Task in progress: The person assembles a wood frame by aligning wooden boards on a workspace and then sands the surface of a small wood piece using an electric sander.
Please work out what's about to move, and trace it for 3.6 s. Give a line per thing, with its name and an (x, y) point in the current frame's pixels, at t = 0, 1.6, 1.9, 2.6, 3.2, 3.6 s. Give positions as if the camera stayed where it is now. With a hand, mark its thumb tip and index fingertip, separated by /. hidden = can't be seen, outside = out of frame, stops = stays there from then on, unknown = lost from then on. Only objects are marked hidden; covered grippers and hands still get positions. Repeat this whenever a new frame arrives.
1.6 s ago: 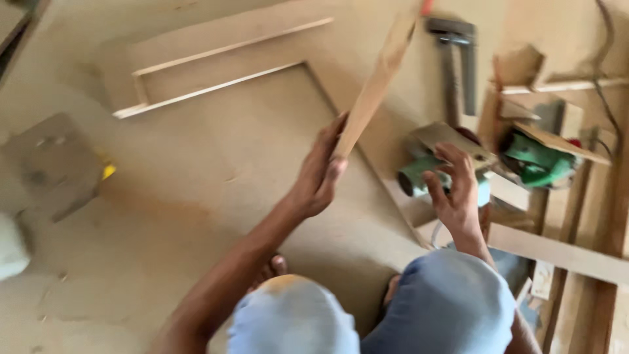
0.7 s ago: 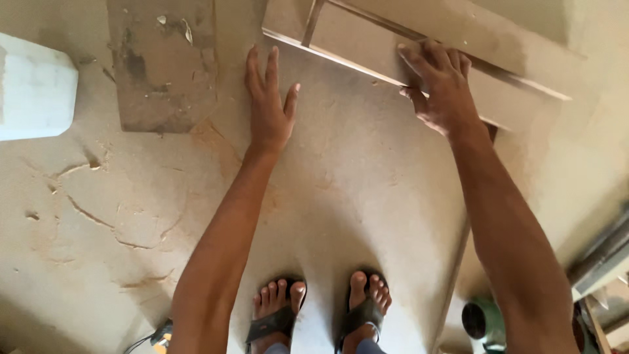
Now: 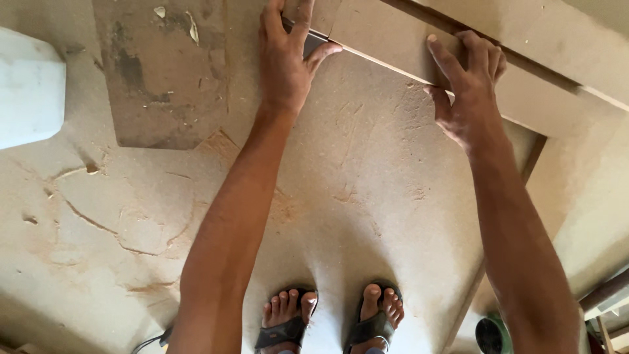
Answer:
short flat wooden board: (442, 57) (458, 74) (458, 78) (459, 76) (452, 65) (447, 71)
left hand: (338, 51)/outside (343, 46)/(350, 8) (339, 45)/(351, 9) (339, 44)/(348, 5) stops
right hand: (428, 91)/(429, 47) (360, 61)/(370, 32) unknown

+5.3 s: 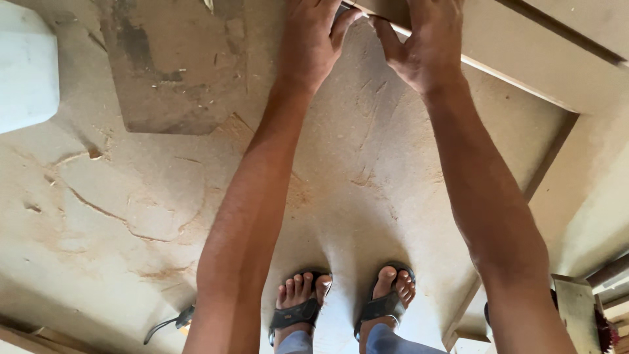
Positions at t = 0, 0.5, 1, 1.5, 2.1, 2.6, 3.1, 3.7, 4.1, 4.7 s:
short flat wooden board: (482, 37) (485, 39) (505, 45) outside outside (533, 308) (542, 316) (544, 319) (545, 316) (534, 308)
green circular saw with metal base plate: (570, 317) (570, 317) (570, 317) (570, 317) (570, 317) (554, 333) (559, 344) (555, 339) stops

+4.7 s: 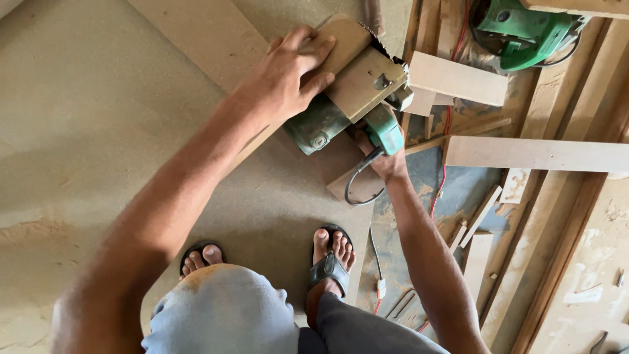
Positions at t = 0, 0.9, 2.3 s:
left hand: (330, 81)/(326, 50) (339, 73)/(325, 51) (334, 68)/(320, 51)
right hand: (360, 136)/(365, 111) (359, 137)/(365, 112) (360, 137)/(362, 126)

